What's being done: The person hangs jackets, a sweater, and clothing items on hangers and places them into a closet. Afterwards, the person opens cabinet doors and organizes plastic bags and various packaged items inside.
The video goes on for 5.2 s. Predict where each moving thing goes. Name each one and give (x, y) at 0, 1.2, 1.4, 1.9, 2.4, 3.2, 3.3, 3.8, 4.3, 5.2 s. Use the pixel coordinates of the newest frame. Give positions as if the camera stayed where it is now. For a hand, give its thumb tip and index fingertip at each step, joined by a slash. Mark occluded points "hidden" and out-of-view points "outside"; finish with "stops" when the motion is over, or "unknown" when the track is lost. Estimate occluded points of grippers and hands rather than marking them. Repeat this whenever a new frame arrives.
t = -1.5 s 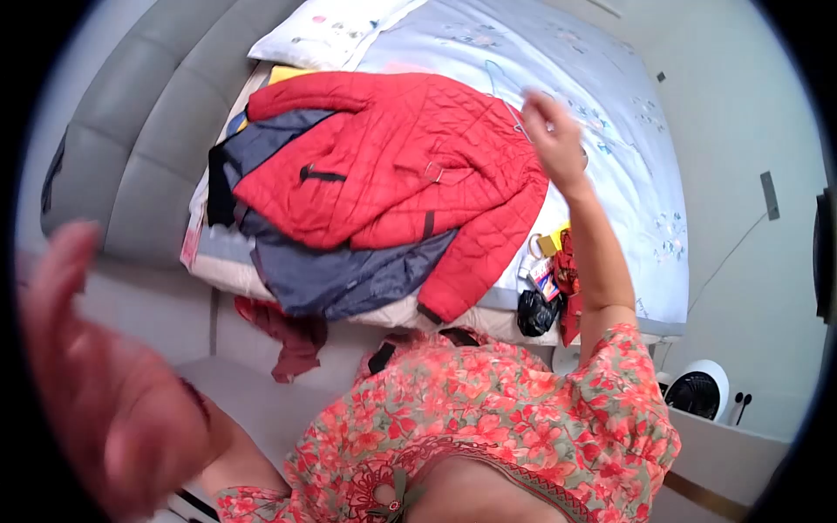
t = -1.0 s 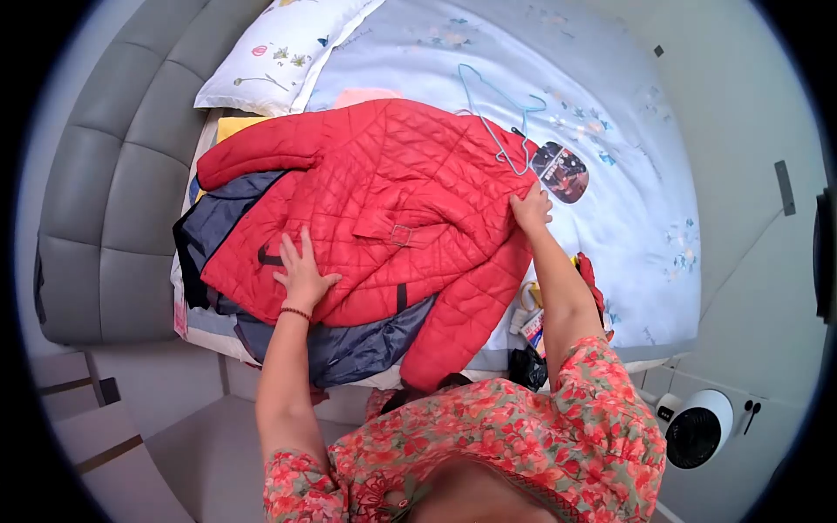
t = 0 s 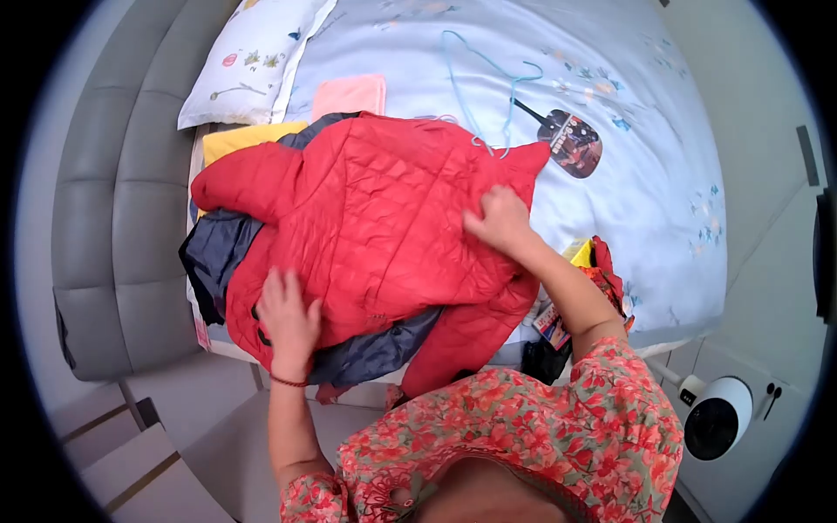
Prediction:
red quilted jacket with pink hanger: (386, 229) (365, 251) (368, 253) (370, 299) (367, 363) outside outside outside outside hidden
left hand: (315, 303)/(291, 268) (377, 320)/(375, 297) (376, 320)/(375, 298) (380, 344)/(356, 323) (315, 412)/(299, 409) outside outside outside unknown
right hand: (469, 215)/(479, 196) (439, 180)/(447, 168) (437, 184)/(433, 174) (419, 352)/(408, 338) (452, 394)/(444, 341) outside outside outside outside unknown

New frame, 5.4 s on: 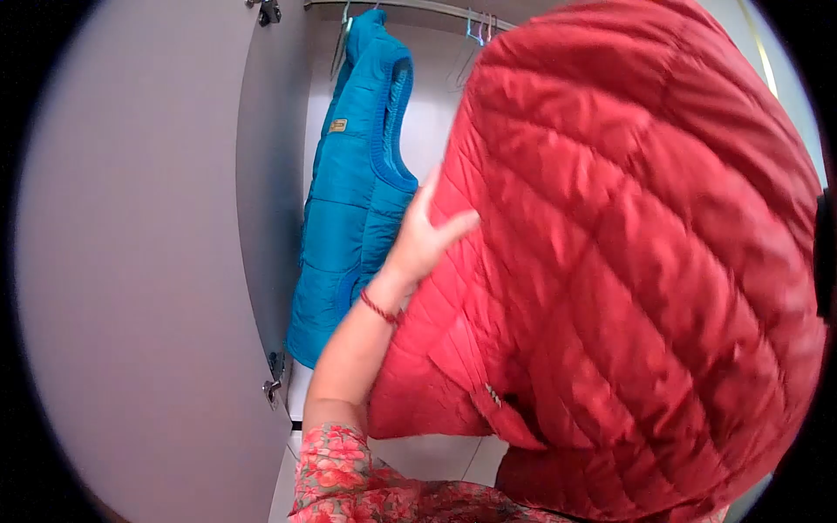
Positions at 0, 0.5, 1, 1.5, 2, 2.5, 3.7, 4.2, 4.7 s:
red quilted jacket with pink hanger: (615, 261) (529, 233) (521, 245) (489, 221) (472, 184) (437, 197) (388, 245) (367, 235) (329, 238)
left hand: (481, 215)/(454, 160) (406, 142)/(369, 122) (509, 134)/(451, 92) (498, 127)/(490, 68) (460, 76)/(468, 32) (407, 108)/(412, 66) (330, 232)/(352, 169) (358, 247)/(385, 205) (346, 250)/(346, 240)
right hand: (798, 163)/(790, 145) (608, 28)/(597, 26) (557, 30)/(557, 32) (542, 43)/(531, 45) (513, 5)/(504, 7) (448, 33)/(440, 38) (339, 163)/(360, 147) (372, 157)/(405, 148) (346, 164)/(357, 152)

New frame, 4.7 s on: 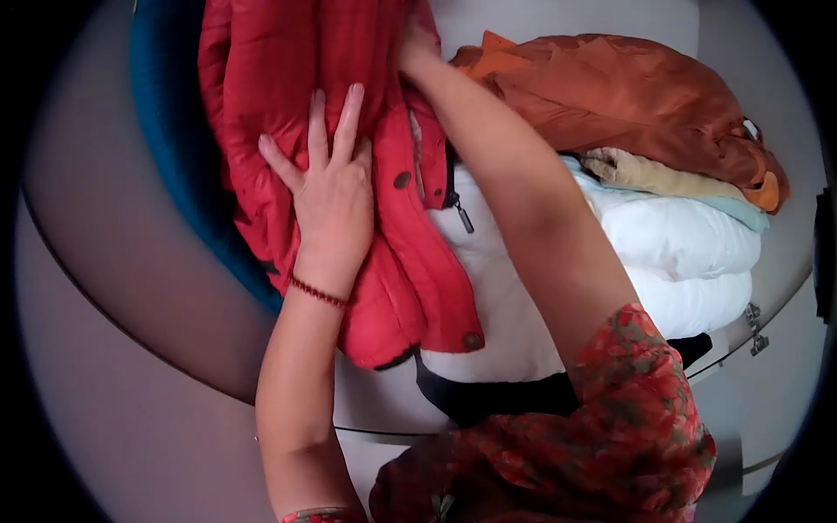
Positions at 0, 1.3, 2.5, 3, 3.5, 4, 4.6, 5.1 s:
red quilted jacket with pink hanger: (340, 144) (374, 104) (405, 154) stops
left hand: (360, 164)/(362, 145) (408, 193)/(413, 164) (540, 194)/(534, 184) (695, 309)/(689, 306) outside outside outside outside
right hand: (385, 28)/(404, 10) (407, 151)/(407, 144) (550, 346)/(550, 328) (613, 478)/(620, 467) outside outside outside unknown

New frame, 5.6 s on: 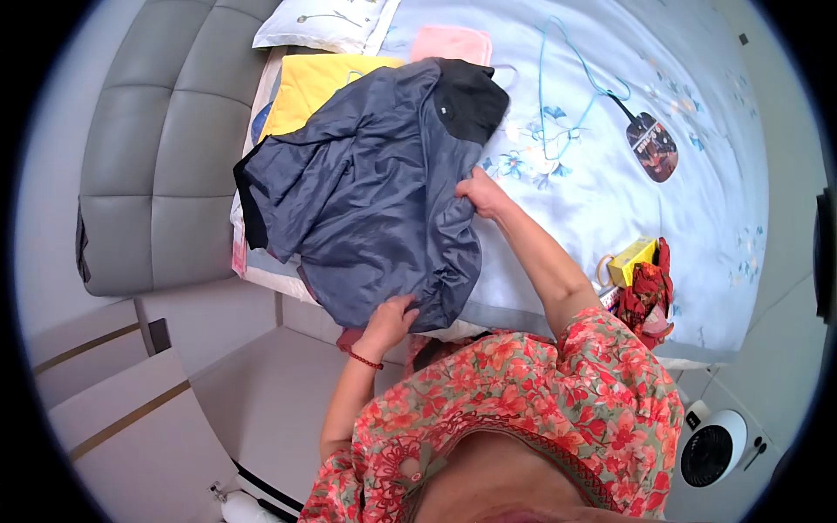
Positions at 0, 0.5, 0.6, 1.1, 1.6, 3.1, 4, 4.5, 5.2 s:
gray-blue jacket with purple hanger: (373, 196) (342, 236) (336, 240) (310, 283) (252, 483) outside outside hidden hidden
left hand: (414, 308)/(410, 294) (362, 274)/(369, 264) (358, 277)/(366, 267) (314, 356)/(311, 337) (288, 522)/(265, 511) outside outside unknown
right hand: (454, 184)/(446, 175) (430, 311)/(406, 282) (429, 313)/(404, 284) (389, 355)/(361, 314) (337, 495)/(305, 480) outside unknown

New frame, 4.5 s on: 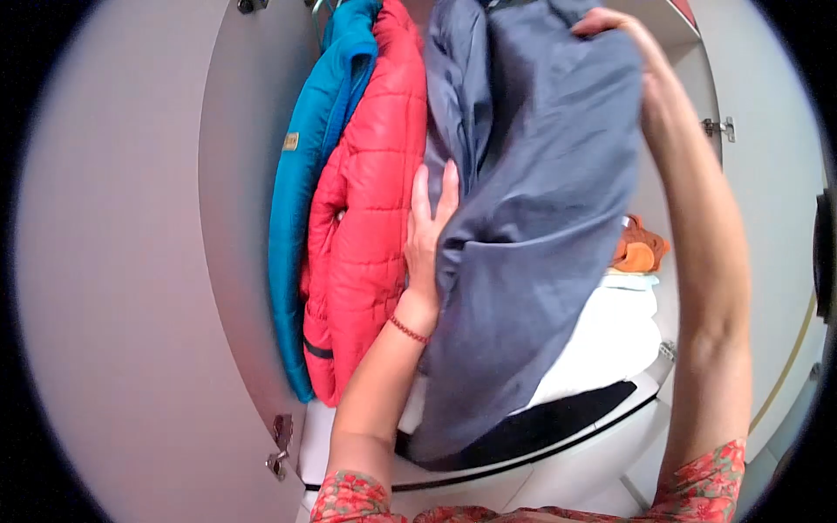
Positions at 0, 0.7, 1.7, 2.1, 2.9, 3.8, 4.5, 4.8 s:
gray-blue jacket with purple hanger: (530, 216) (466, 203) (475, 244) (429, 281) (390, 271) (431, 114) (432, 182) (432, 182)
left hand: (468, 209)/(440, 159) (455, 154)/(440, 120) (441, 160)/(442, 155) (396, 130)/(403, 133) (385, 288)/(387, 265) (381, 291)/(387, 264) (403, 273)/(386, 205) (435, 307)/(399, 255)
right hand: (584, 23)/(577, 22) (488, 42)/(485, 43) (565, 113)/(505, 85) (467, 206)/(488, 183) (392, 225)/(412, 210) (407, 211)/(442, 169) (480, 295)/(476, 257) (562, 395)/(548, 376)

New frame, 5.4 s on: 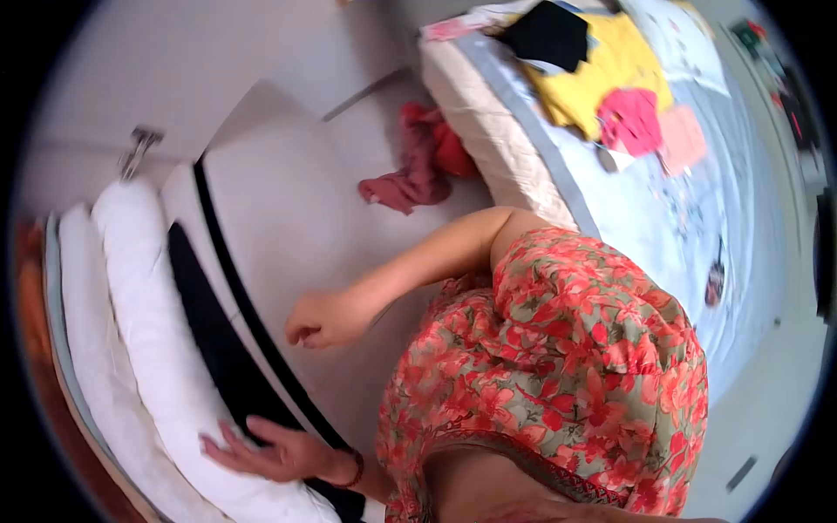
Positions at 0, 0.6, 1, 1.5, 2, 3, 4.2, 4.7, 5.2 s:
pink underwear with blue hanger: (629, 120) (629, 120) (629, 120) (628, 112) (647, 120) (658, 159) (669, 165) (681, 201) (666, 202)
left hand: (242, 423)/(215, 422) (484, 162)/(484, 144) (526, 178)/(527, 164) (535, 176)/(534, 160) (574, 166)/(575, 154) (637, 174)/(637, 168) (645, 177)/(639, 161) (668, 152)/(667, 130) (619, 158)/(604, 143)
right hand: (309, 345)/(297, 342) (516, 208)/(512, 202) (579, 147)/(592, 140) (591, 131)/(595, 127) (630, 155)/(630, 157) (614, 216)/(618, 209) (625, 204)/(636, 175) (639, 239)/(641, 216) (646, 237)/(637, 203)

